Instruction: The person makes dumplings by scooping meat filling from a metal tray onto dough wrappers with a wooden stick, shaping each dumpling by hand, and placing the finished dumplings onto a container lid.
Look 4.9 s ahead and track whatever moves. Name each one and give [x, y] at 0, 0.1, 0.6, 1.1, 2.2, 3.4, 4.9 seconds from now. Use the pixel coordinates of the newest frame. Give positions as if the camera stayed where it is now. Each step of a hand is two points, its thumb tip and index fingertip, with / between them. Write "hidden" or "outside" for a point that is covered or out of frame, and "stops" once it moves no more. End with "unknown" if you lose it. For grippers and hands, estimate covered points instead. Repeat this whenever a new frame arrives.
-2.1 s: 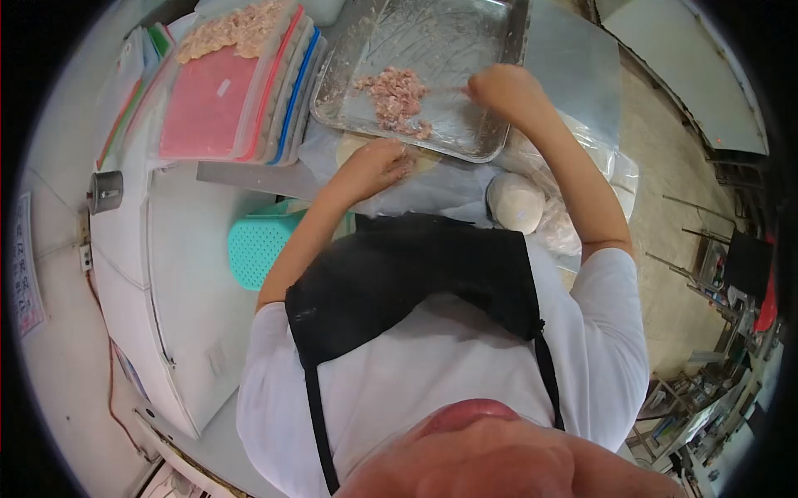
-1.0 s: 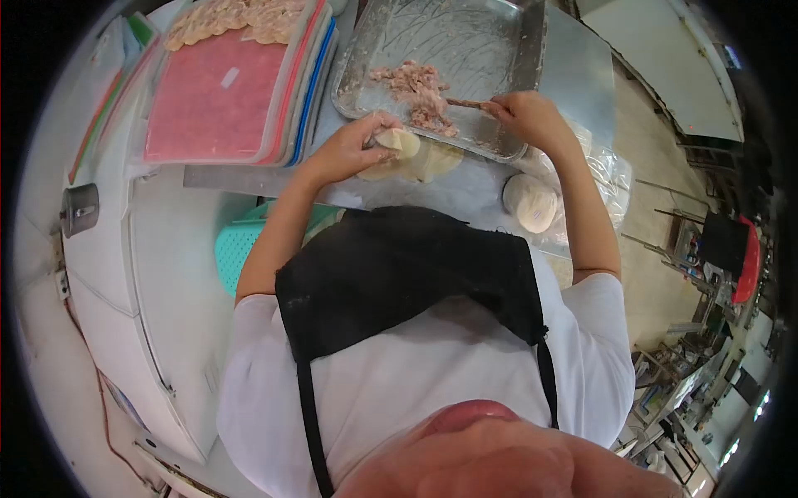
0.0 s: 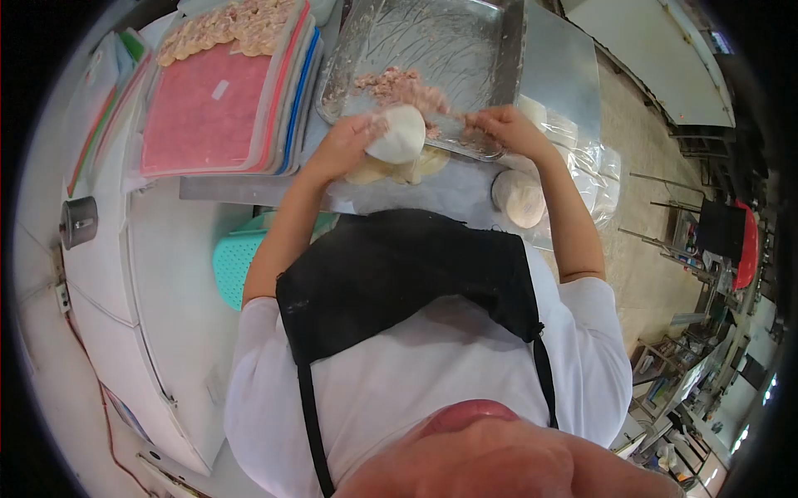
wooden filling stick: [446, 110] [457, 78] [412, 84] [450, 59] [458, 83] [375, 95] [451, 89]
round dumpling wrapper: [397, 134] [392, 98] [370, 75] [380, 64] [388, 89] [204, 102] hidden
left hand: [383, 128]/[389, 124] [372, 103]/[378, 90] [325, 58]/[367, 53] [363, 52]/[375, 43] [410, 102]/[394, 63] [218, 126]/[220, 93] [416, 174]/[414, 155]
right hand: [473, 117]/[469, 128] [485, 95]/[472, 111] [456, 114]/[455, 102] [488, 86]/[476, 80] [501, 98]/[497, 94] [419, 152]/[420, 131] [483, 103]/[486, 102]

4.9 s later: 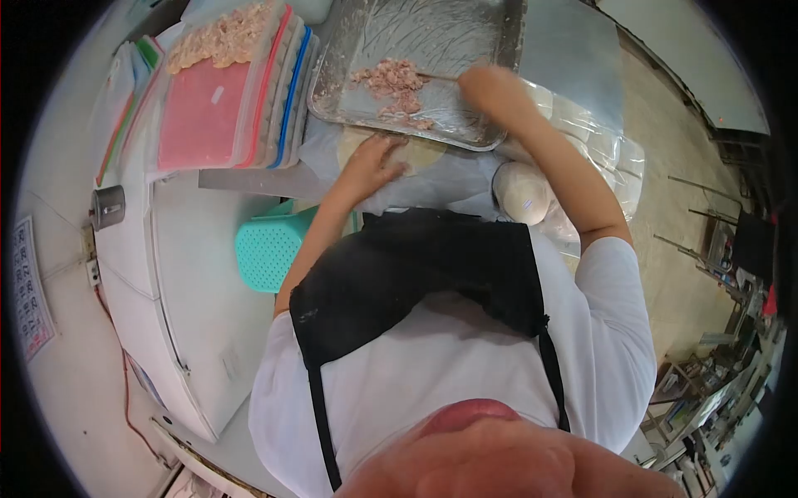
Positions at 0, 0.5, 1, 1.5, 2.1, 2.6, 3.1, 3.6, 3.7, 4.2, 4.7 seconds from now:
wooden filling stick: [436, 76] [419, 112] [444, 115] [359, 114] [402, 56] [382, 81] [359, 77] [397, 79] [402, 85] [435, 67] [412, 58]
round dumpling wrapper: [391, 152] [379, 141] [321, 58] [319, 61] [323, 70] [327, 70] [324, 60] [351, 74] [355, 78] [349, 70] [353, 72]
left hand: [403, 166]/[403, 146] [362, 135]/[370, 131] [313, 57]/[314, 49] [326, 60]/[323, 52] [289, 60]/[314, 45] [276, 62]/[324, 48] [278, 46]/[318, 39] [375, 93]/[382, 67] [380, 92]/[382, 79] [370, 80]/[363, 62] [376, 90]/[365, 70]
right hand: [472, 89]/[477, 88] [459, 110]/[464, 109] [477, 118]/[489, 122] [384, 129]/[389, 130] [427, 72]/[417, 87] [418, 91]/[421, 81] [406, 87]/[401, 69] [441, 96]/[429, 86] [440, 99]/[429, 85] [469, 70]/[467, 63] [463, 75]/[456, 59]

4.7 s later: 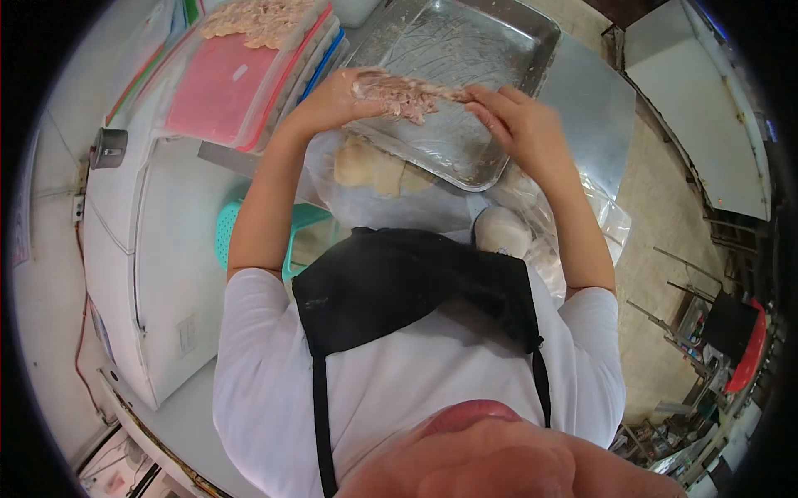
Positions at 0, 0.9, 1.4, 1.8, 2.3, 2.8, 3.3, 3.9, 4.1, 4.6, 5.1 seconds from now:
wooden filling stick: [426, 88] [406, 103] [390, 110] [428, 122] [420, 144] [423, 114] [390, 139] [383, 96] [384, 96] [410, 85] [418, 94]
round dumpling wrapper: [369, 87] [221, 47] hidden hidden hidden hidden hidden hidden hidden hidden hidden
round dumpling wrapper: hidden hidden hidden hidden [361, 161] [339, 125] [336, 73] [353, 77] [344, 79] [358, 80] [366, 95]
left hand: [386, 111]/[381, 88] [225, 60]/[220, 34] [257, 39]/[251, 4] [276, 129]/[284, 96] [361, 175]/[362, 164] [317, 101]/[331, 98] [325, 67]/[328, 61] [309, 54]/[356, 50] [302, 49]/[352, 55] [376, 89]/[376, 46] [386, 109]/[379, 98]
right hand: [470, 116]/[468, 99] [419, 164]/[421, 151] [398, 158]/[405, 151] [454, 137]/[460, 139] [451, 150]/[459, 151] [445, 131]/[452, 130] [412, 146]/[420, 155] [413, 126]/[420, 111] [425, 121]/[434, 111] [458, 115]/[448, 127] [453, 110]/[447, 94]

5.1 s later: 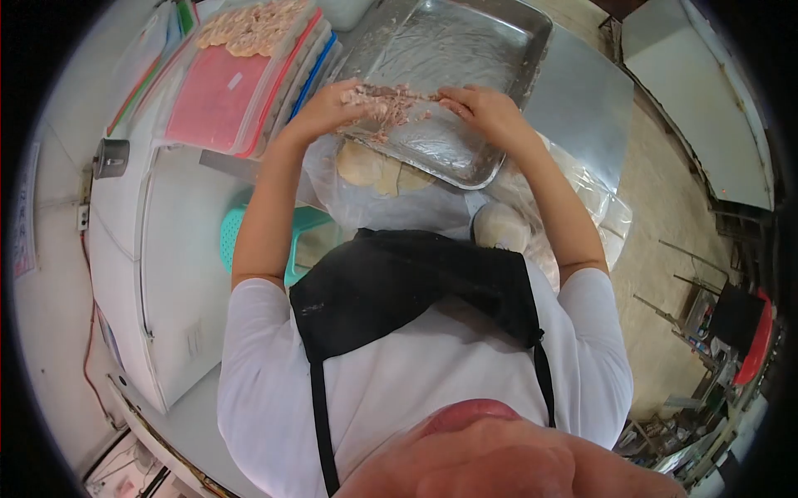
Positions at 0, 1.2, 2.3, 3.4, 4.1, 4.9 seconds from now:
wooden filling stick: [409, 95] [383, 60] [417, 101] [303, 106] [377, 147] [423, 126]
round dumpling wrapper: [358, 98] [340, 77] [375, 92] [242, 109] [207, 57] [223, 40]
left hand: [378, 110]/[370, 100] [327, 52]/[376, 68] [392, 108]/[395, 94] [258, 130]/[260, 98] [208, 72]/[210, 42] [229, 51]/[240, 26]
right hand: [444, 109]/[438, 93] [418, 112]/[428, 89] [468, 122]/[467, 108] [345, 130]/[357, 110] [379, 200]/[393, 187] [450, 146]/[462, 148]

